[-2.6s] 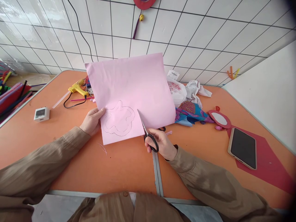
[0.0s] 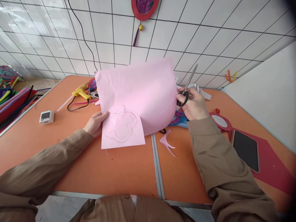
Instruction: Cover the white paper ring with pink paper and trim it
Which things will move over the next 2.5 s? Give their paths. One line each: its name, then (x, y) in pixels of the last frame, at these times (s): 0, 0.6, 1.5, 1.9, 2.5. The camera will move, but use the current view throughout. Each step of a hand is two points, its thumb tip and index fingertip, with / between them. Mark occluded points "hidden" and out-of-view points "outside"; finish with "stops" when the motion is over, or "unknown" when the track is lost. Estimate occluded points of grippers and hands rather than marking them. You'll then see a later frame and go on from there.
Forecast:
pink paper sheet with drawn outline: (136, 102) (143, 102) (138, 105) (134, 105) (122, 95)
black-handled scissors: (186, 90) (185, 91) (179, 93) (198, 87) (151, 121)
left hand: (109, 113)/(113, 113) (109, 111)/(114, 114) (113, 117)/(114, 117) (112, 116)/(113, 115) (106, 111)/(106, 110)
right hand: (175, 96)/(180, 91) (173, 101)/(176, 92) (167, 100)/(173, 94) (181, 93)/(190, 85) (153, 121)/(146, 129)

